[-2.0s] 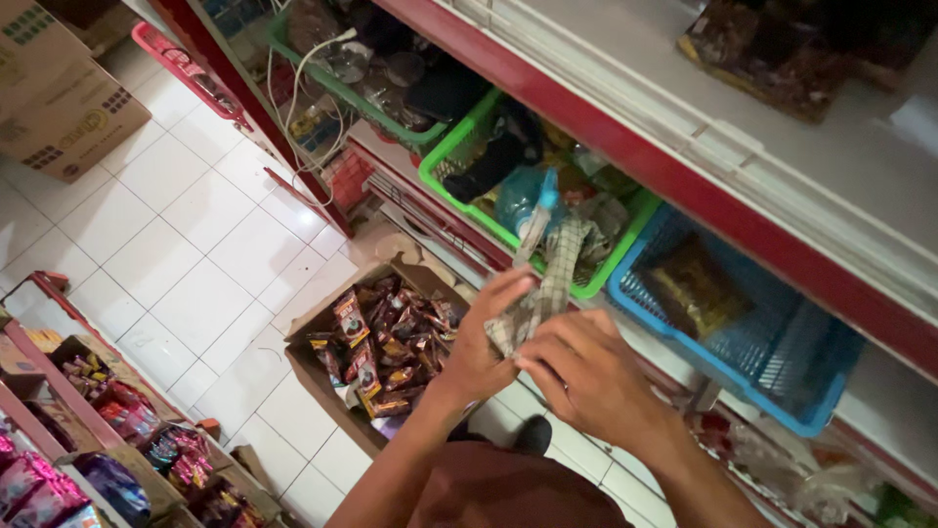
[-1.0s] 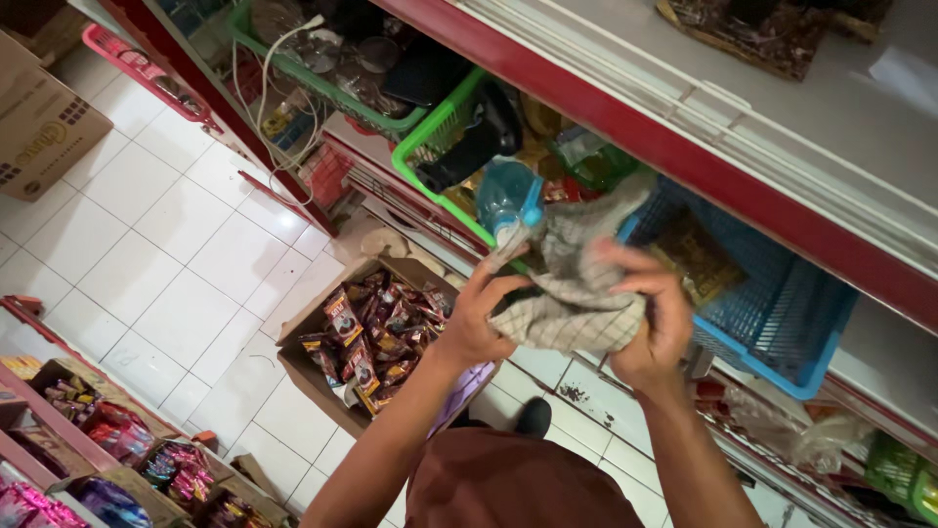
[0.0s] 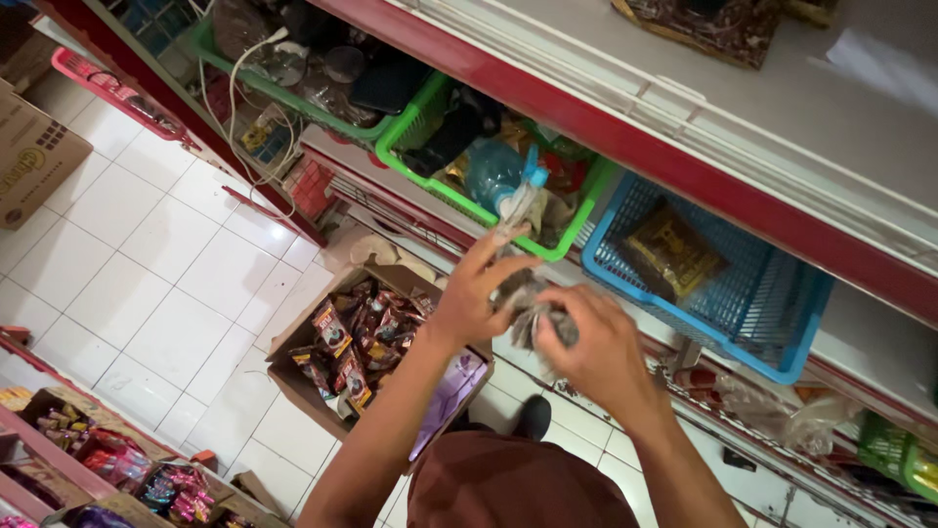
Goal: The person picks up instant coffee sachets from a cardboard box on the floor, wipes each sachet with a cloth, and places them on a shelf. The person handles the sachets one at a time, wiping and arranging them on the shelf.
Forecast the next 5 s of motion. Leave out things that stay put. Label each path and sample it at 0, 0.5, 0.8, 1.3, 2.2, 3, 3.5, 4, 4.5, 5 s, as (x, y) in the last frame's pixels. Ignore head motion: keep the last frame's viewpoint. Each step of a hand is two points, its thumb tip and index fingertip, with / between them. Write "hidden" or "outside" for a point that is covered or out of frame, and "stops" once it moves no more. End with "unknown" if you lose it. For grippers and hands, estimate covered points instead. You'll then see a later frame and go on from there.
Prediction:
checkered cloth: (531, 308) (506, 361) (549, 340) (696, 479) outside outside outside (506, 487) (472, 473) (534, 481)
strip of Top Plus coffee sachets: hidden hidden hidden hidden hidden hidden hidden hidden (408, 385) (481, 444)
left hand: (522, 289)/(537, 260) (497, 326)/(498, 313) (541, 316)/(539, 302) (664, 454)/(667, 426) outside outside outside (430, 462)/(430, 439) (417, 402)/(414, 393) (480, 464)/(472, 456)
right hand: (546, 324)/(544, 302) (540, 325)/(544, 296) (605, 356)/(576, 343) (728, 515)/(726, 520) outside outside outside (526, 510)/(531, 496) (495, 485)/(503, 473) (557, 506)/(564, 493)

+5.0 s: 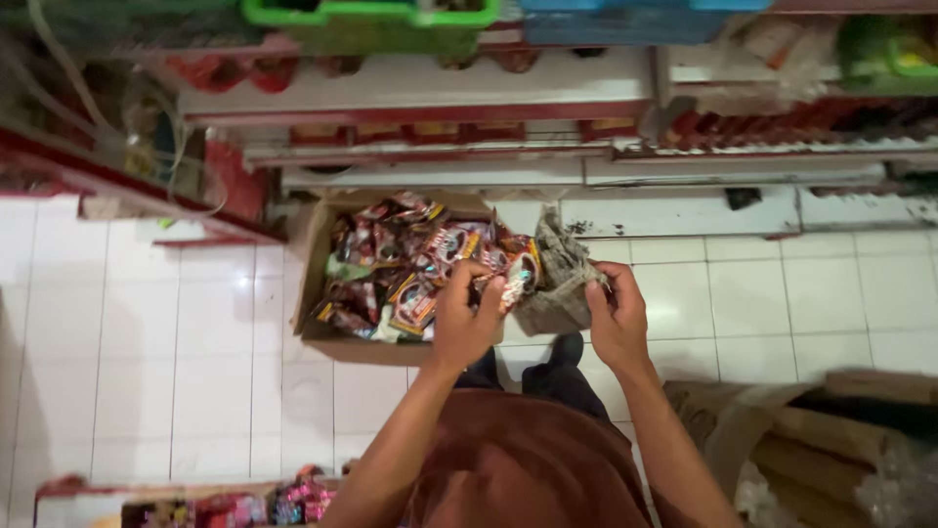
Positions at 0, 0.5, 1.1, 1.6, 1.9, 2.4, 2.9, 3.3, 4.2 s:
checkered cloth: (561, 279) (673, 340) (699, 326) (682, 313) (669, 313) (677, 303) (616, 345) (688, 349) (618, 320)
strip of Top Plus coffee sachets: (491, 267) (654, 319) (679, 311) (643, 314) (634, 305) (629, 302) (620, 273) (609, 330) (584, 344)
left hand: (499, 282)/(490, 282) (660, 303)/(649, 306) (676, 280)/(665, 292) (641, 277)/(636, 294) (618, 273)/(623, 281) (587, 270)/(583, 284) (577, 313)/(591, 257) (590, 353)/(614, 292) (563, 328)/(558, 320)
right hand: (590, 283)/(591, 272) (698, 338)/(708, 320) (697, 354)/(712, 343) (638, 358)/(705, 315) (613, 329)/(656, 301) (646, 309)/(663, 286) (611, 369)/(623, 317) (702, 352)/(694, 325) (629, 338)/(611, 311)

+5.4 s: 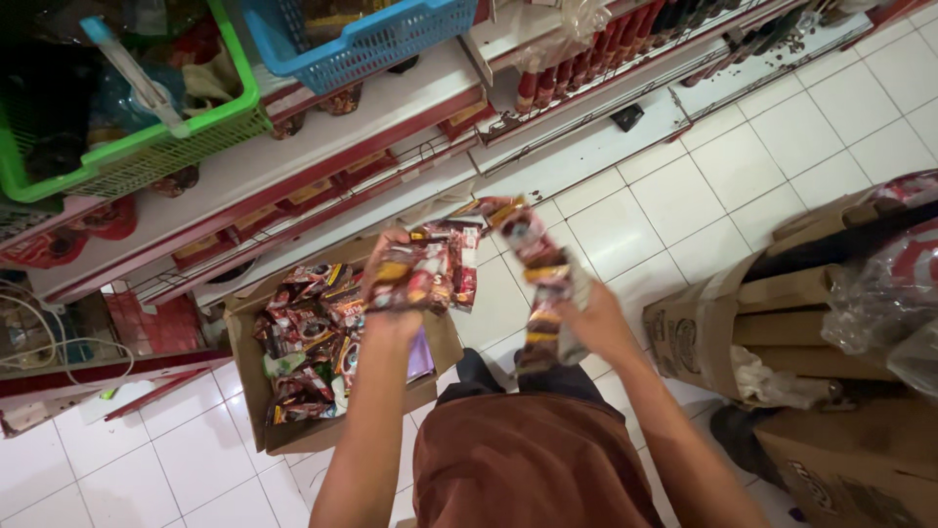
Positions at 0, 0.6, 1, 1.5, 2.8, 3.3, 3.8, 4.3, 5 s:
checkered cloth: (575, 301) (505, 280) (538, 276) (529, 268) (573, 207) (470, 285) (449, 323) (357, 324) (357, 324)
strip of Top Plus coffee sachets: (462, 264) (494, 299) (445, 264) (425, 261) (491, 273) (435, 334) (368, 382) (329, 386) (376, 326)
left hand: (388, 239)/(400, 242) (489, 292)/(487, 263) (411, 255)/(436, 241) (377, 258)/(401, 229) (479, 259)/(473, 253) (402, 329)/(408, 307) (333, 401)/(347, 372) (292, 402)/(299, 397) (332, 324)/(344, 317)
right hand: (554, 303)/(555, 287) (517, 333)/(507, 286) (535, 298)/(537, 258) (536, 279)/(522, 259) (589, 198)/(569, 173) (504, 257)/(461, 261) (438, 319)/(417, 317) (350, 361)/(343, 347) (447, 335)/(443, 330)

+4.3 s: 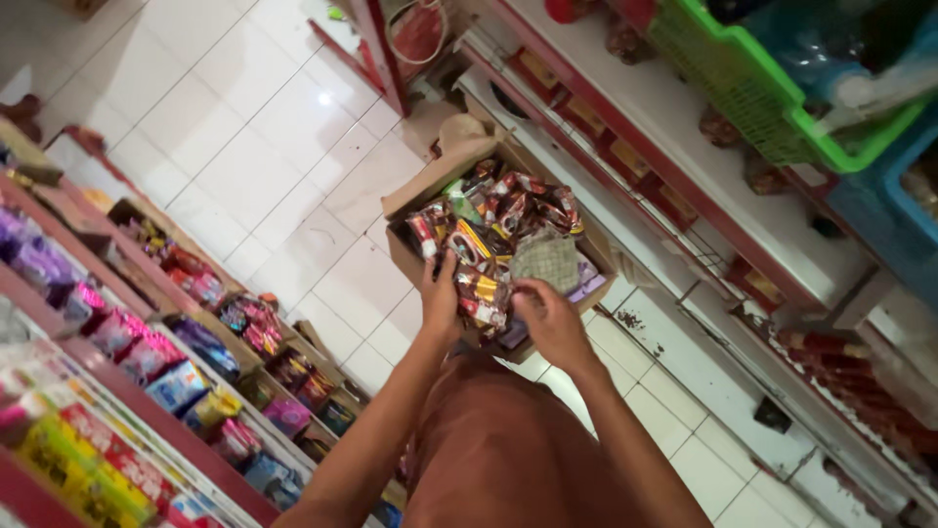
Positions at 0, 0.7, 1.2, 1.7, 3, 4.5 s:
strip of Top Plus coffee sachets: (469, 276) (562, 317) (744, 475) outside outside outside
left hand: (448, 251)/(444, 246) (553, 277)/(551, 275) (697, 374)/(683, 368) (743, 474)/(725, 486) outside outside
right hand: (515, 301)/(521, 283) (584, 395)/(584, 386) outside outside outside outside

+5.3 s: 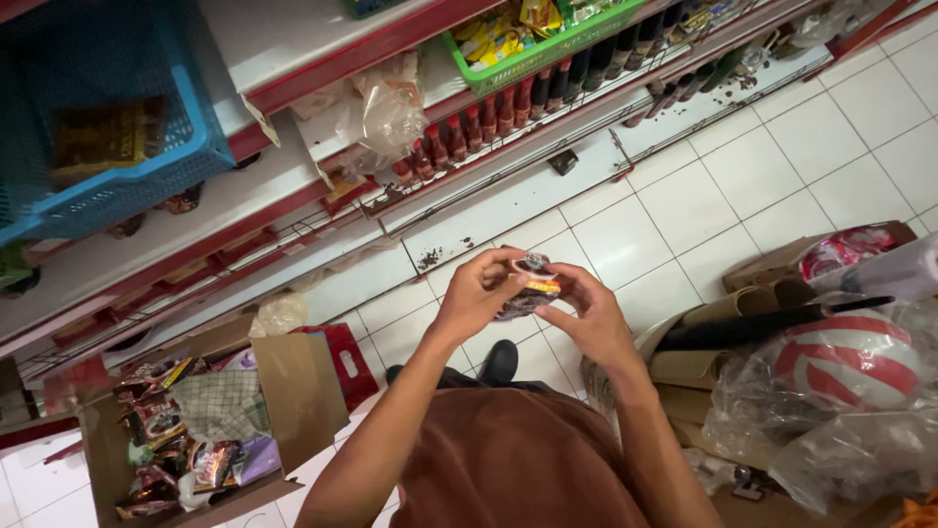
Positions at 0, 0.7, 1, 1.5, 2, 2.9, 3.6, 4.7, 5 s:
strip of Top Plus coffee sachets: (529, 286) (537, 285) (535, 283) (532, 304) (526, 276) (502, 274) (536, 283) (522, 270) (525, 263)
left hand: (525, 281)/(523, 257) (534, 291)/(525, 269) (532, 293)/(523, 270) (530, 292)/(537, 275) (520, 255)/(506, 223) (490, 254)/(501, 255) (525, 308)/(500, 252) (526, 263)/(506, 245) (533, 259)/(510, 233)
right hand: (539, 306)/(545, 267) (554, 287)/(556, 273) (550, 285)/(550, 277) (547, 287)/(547, 285) (527, 299)/(536, 271) (522, 298)/(517, 294) (546, 260)/(546, 260) (565, 301)/(559, 253) (535, 291)/(542, 251)

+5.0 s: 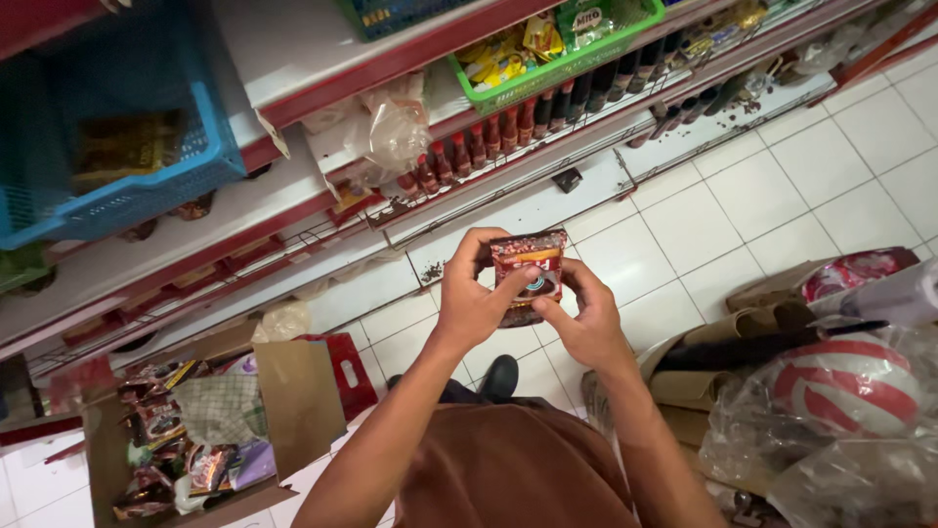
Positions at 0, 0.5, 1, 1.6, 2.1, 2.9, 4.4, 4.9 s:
strip of Top Plus coffee sachets: (528, 274) (500, 211) (418, 123) outside outside outside outside outside
left hand: (535, 271)/(513, 245) (528, 269)/(466, 188) (417, 143)/(399, 90) outside outside outside outside outside
right hand: (536, 302)/(545, 263) (493, 253)/(526, 229) (458, 179)/(479, 104) outside outside outside outside outside

